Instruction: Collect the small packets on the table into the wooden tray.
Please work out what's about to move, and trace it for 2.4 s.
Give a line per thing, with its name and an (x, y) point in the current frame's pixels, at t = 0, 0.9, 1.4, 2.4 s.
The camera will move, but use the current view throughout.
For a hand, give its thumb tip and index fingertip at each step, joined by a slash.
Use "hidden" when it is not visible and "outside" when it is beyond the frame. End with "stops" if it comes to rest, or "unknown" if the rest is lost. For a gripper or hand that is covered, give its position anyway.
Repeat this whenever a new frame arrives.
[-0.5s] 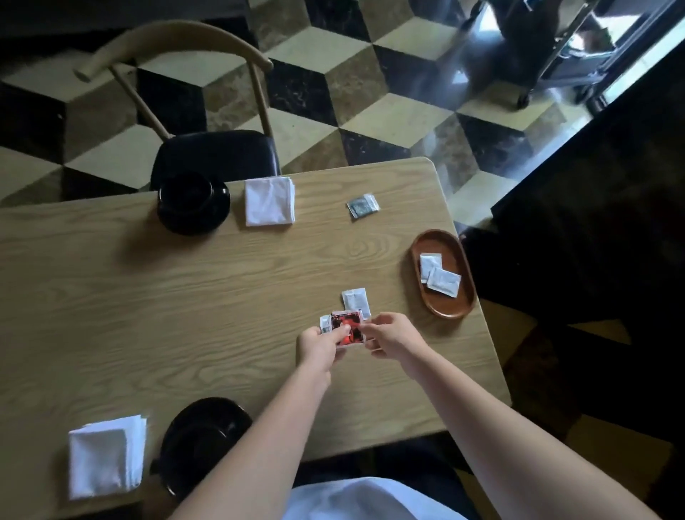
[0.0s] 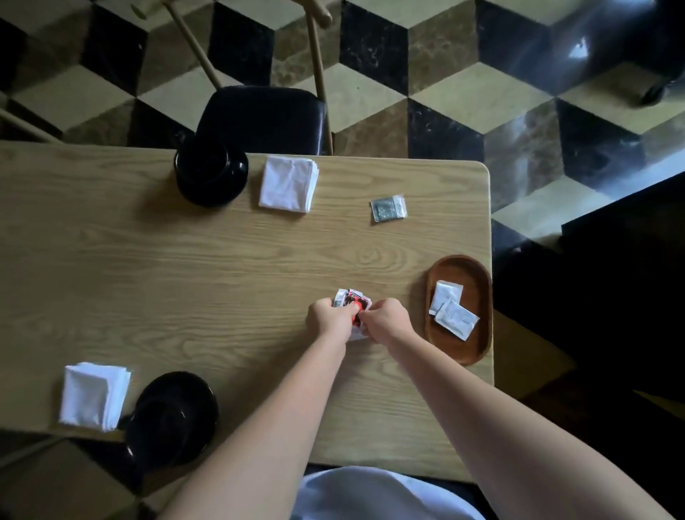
bunch of packets with red-black packet on top: (352, 306) (367, 285) (398, 290) (467, 313)
white packet: (358, 331) (379, 305) (420, 305) (481, 334)
grey-green packet: (389, 208) (388, 216) (448, 254) (468, 283)
left hand: (361, 306)/(356, 311) (372, 289)/(366, 286) (404, 295)/(400, 284) (471, 313)/(467, 306)
right hand: (363, 317)/(362, 327) (401, 220)/(399, 214) (460, 251)/(464, 256) (479, 306)/(475, 317)

